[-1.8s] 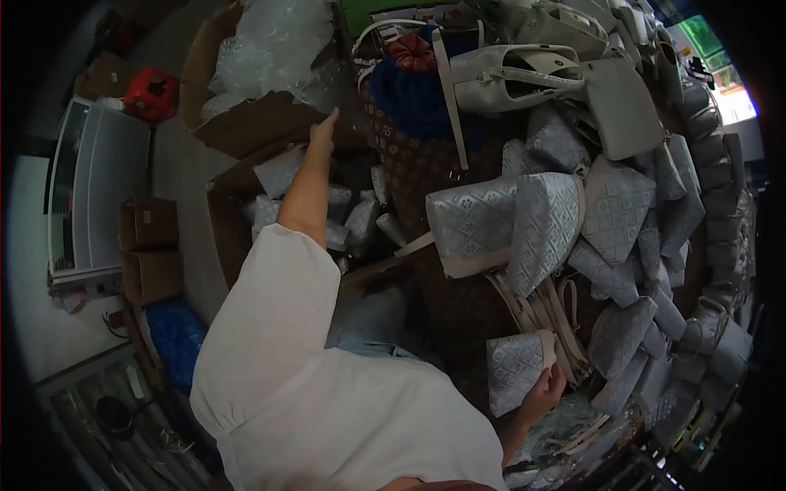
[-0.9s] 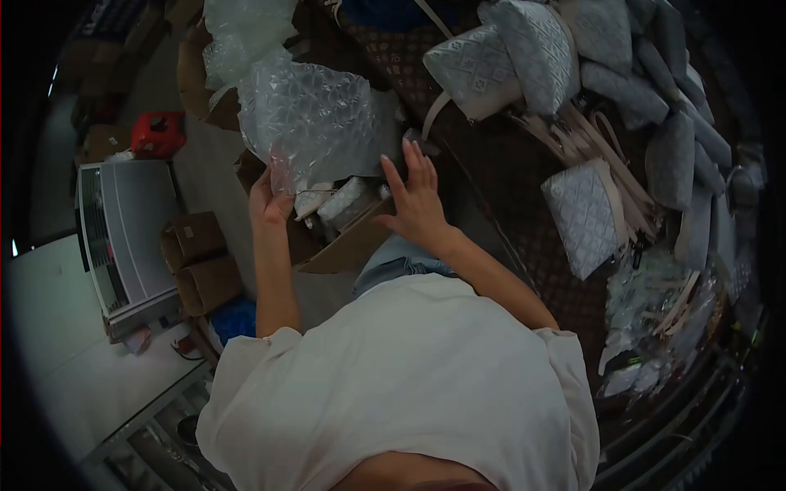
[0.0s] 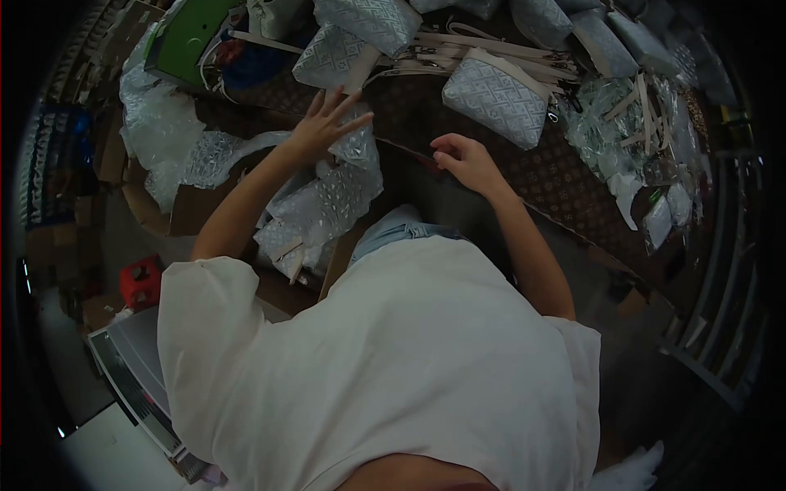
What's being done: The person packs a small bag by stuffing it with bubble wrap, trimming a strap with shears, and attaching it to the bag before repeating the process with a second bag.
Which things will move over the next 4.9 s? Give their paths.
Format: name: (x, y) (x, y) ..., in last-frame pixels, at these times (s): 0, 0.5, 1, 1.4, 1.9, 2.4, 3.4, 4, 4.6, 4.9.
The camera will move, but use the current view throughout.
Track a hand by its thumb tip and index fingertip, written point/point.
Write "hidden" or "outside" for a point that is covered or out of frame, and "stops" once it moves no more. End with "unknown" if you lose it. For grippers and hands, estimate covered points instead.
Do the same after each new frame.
long bubble wrap strip: (329, 190) (348, 111) (443, 99) (477, 96) (485, 125) (374, 102) (426, 118) (396, 153) (329, 86) (420, 72)
bunch of bubble wrap sheets: hidden hidden hidden hidden hidden (537, 174) (653, 200) (520, 184) (518, 188) (634, 207)
left hand: (331, 142)/(365, 117) (354, 16)/(353, 13) (451, 56)/(457, 48) (436, 9)/(432, 19) (426, 58)/(420, 64) (394, 51)/(383, 52) (379, 62)/(371, 73) (417, 104)/(407, 98) (499, 102)/(498, 79) (333, 74)/(332, 65)
right hand: (437, 157)/(434, 147) (415, 119)/(415, 109) (567, 104)/(559, 111) (578, 155)/(576, 153) (578, 154)/(574, 141) (568, 106)/(568, 115) (676, 116)/(673, 113) (484, 104)/(506, 115) (532, 107)/(537, 100) (700, 139)/(690, 145)

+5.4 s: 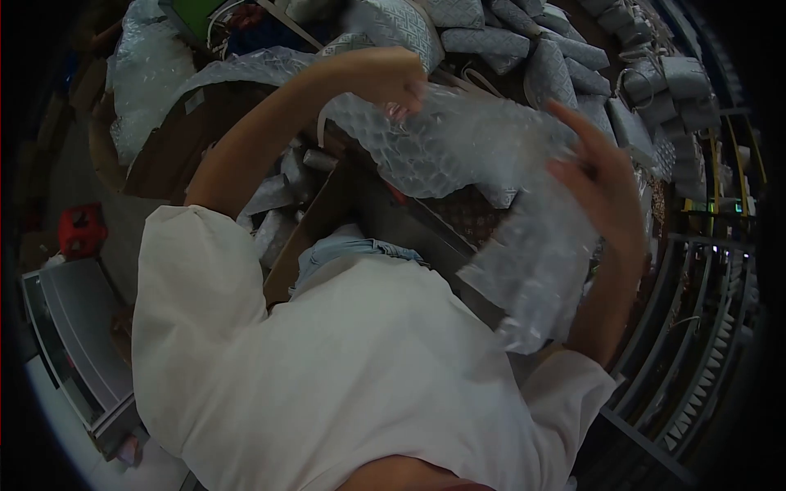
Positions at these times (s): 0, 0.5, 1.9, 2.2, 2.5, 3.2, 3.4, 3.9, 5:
long bubble wrap strip: (411, 145) (364, 172) (357, 151) (316, 113) (325, 104) (397, 117) (355, 126) (342, 153) (350, 62)
bunch of bubble wrap sheets: (540, 258) (489, 212) (525, 250) (497, 254) (479, 242) (538, 216) (478, 179) (452, 172) (588, 200)
left hand: (413, 109)/(402, 111) (415, 140)/(401, 131) (329, 160)/(366, 120) (369, 124)/(372, 119) (446, 150)/(445, 132) (377, 76)/(369, 80) (417, 95)/(409, 94) (377, 110)/(373, 109) (294, 50)/(293, 53)
right hand: (549, 167)/(553, 111) (473, 149)/(491, 156) (548, 177)/(552, 174) (460, 181)/(473, 141) (482, 151)/(492, 149) (552, 127)/(566, 111) (424, 84)/(439, 68) (448, 113)/(451, 115) (651, 131)/(651, 125)

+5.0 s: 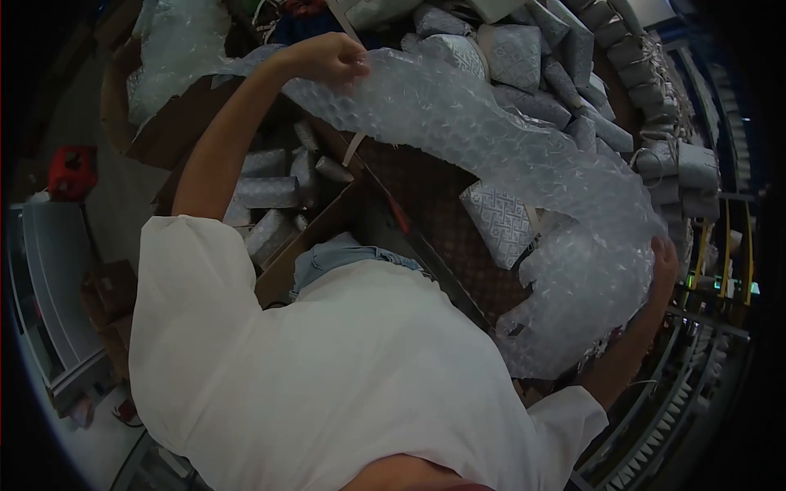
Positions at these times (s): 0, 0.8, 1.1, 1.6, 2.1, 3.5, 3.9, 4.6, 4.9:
long bubble wrap strip: (418, 108) (323, 158) (222, 70) (341, 63) (450, 74) (397, 152) (316, 91) (363, 46) (438, 61)
bunch of bubble wrap sheets: (583, 282) (448, 199) (533, 177) (480, 217) (589, 247) (501, 184) (482, 150) (524, 193) (588, 195)
left hand: (366, 76)/(361, 78) (377, 112)/(359, 99) (227, 14)/(231, 7) (518, 119)/(504, 100) (368, 44)/(364, 47) (427, 110)/(410, 103) (452, 150)/(439, 144) (546, 161)/(532, 139) (389, 51)/(393, 42)
right hand: (656, 239)/(657, 232) (417, 128)/(446, 134) (617, 169)/(610, 173) (499, 127)/(505, 134) (655, 191)/(650, 191) (497, 125)/(518, 139) (532, 161)/(549, 180) (542, 155)/(551, 147) (657, 195)/(654, 200)

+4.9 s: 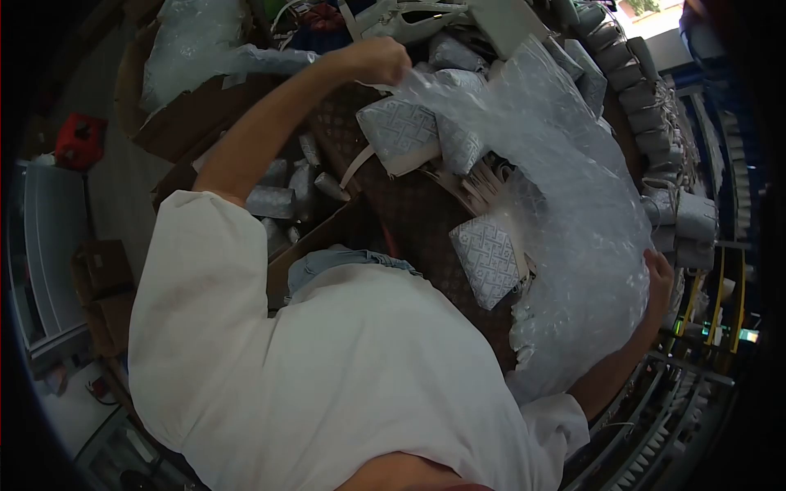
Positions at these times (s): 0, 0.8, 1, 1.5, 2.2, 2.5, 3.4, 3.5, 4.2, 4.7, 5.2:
long bubble wrap strip: (442, 98) (402, 152) (414, 174) (373, 124) (308, 74) (412, 93) (362, 165) (358, 171) (390, 205) (342, 101) (317, 113)
bunch of bubble wrap sheets: (577, 245) (492, 231) (493, 237) (580, 222) (540, 211) (584, 249) (479, 245) (477, 238) (479, 255) (520, 237) (506, 247)
left hand: (394, 83)/(400, 73) (437, 137)/(427, 125) (422, 145)/(412, 137) (392, 95)/(382, 89) (430, 131)/(436, 102) (343, 78)/(345, 70) (386, 115)/(370, 108) (386, 127)/(375, 119) (393, 155)/(387, 152) (453, 145)/(443, 134) (467, 170)/(453, 157)
right hand: (648, 252)/(644, 257) (460, 137)/(464, 108) (463, 162)/(485, 170) (636, 228)/(640, 233) (600, 221)/(598, 225) (655, 249)/(653, 249) (430, 172)/(438, 163) (426, 160)/(438, 153) (477, 201)/(495, 211) (573, 197)/(580, 199) (584, 222)/(569, 228)

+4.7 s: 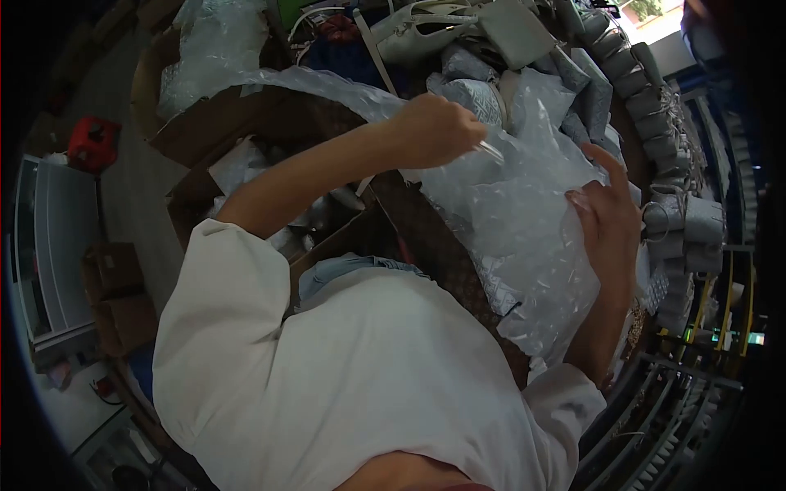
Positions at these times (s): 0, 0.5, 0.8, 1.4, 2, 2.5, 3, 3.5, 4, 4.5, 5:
long bubble wrap strip: (368, 104) (351, 113) (354, 116) (416, 104) (427, 119) (409, 164) (311, 115) (287, 142) (308, 155) stops
bunch of bubble wrap sheets: (534, 233) (522, 242) (549, 221) (565, 236) (598, 237) (509, 218) (626, 259) (703, 365) (663, 330) (631, 302) (631, 302)
left hand: (470, 148)/(460, 138) (484, 172)/(470, 160) (476, 167)/(463, 155) (396, 98)/(405, 73) (410, 89)/(403, 85) (417, 140)/(417, 135) (299, 93)/(303, 93) (362, 231)/(353, 220) (439, 268)/(426, 261) (502, 290)/(488, 286) (489, 296)/(476, 290)
right hand: (583, 194)/(590, 196) (594, 215)/(580, 223) (594, 190)/(597, 189) (620, 216)/(615, 222) (638, 205)/(656, 169) (460, 160)/(464, 161) (704, 278)/(702, 269) unknown

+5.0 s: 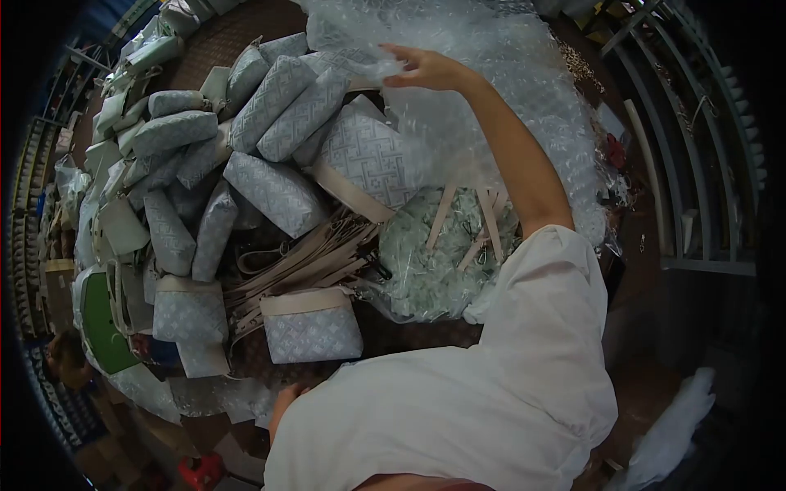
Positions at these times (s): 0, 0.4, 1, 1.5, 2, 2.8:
small bubble wrap sheet: (430, 117) (484, 166) (291, 313) (251, 353) (259, 335) (333, 287)
left hand: (309, 389)/(305, 390) (305, 394)/(302, 390) (277, 379)/(263, 324) (219, 361)/(228, 338) (236, 346)/(244, 333) (272, 349)/(261, 332)
right hand: (386, 87)/(380, 45) (451, 135)/(486, 119) (276, 269)/(269, 257) (279, 326)/(249, 316) (285, 348)/(288, 313) (351, 306)/(360, 269)

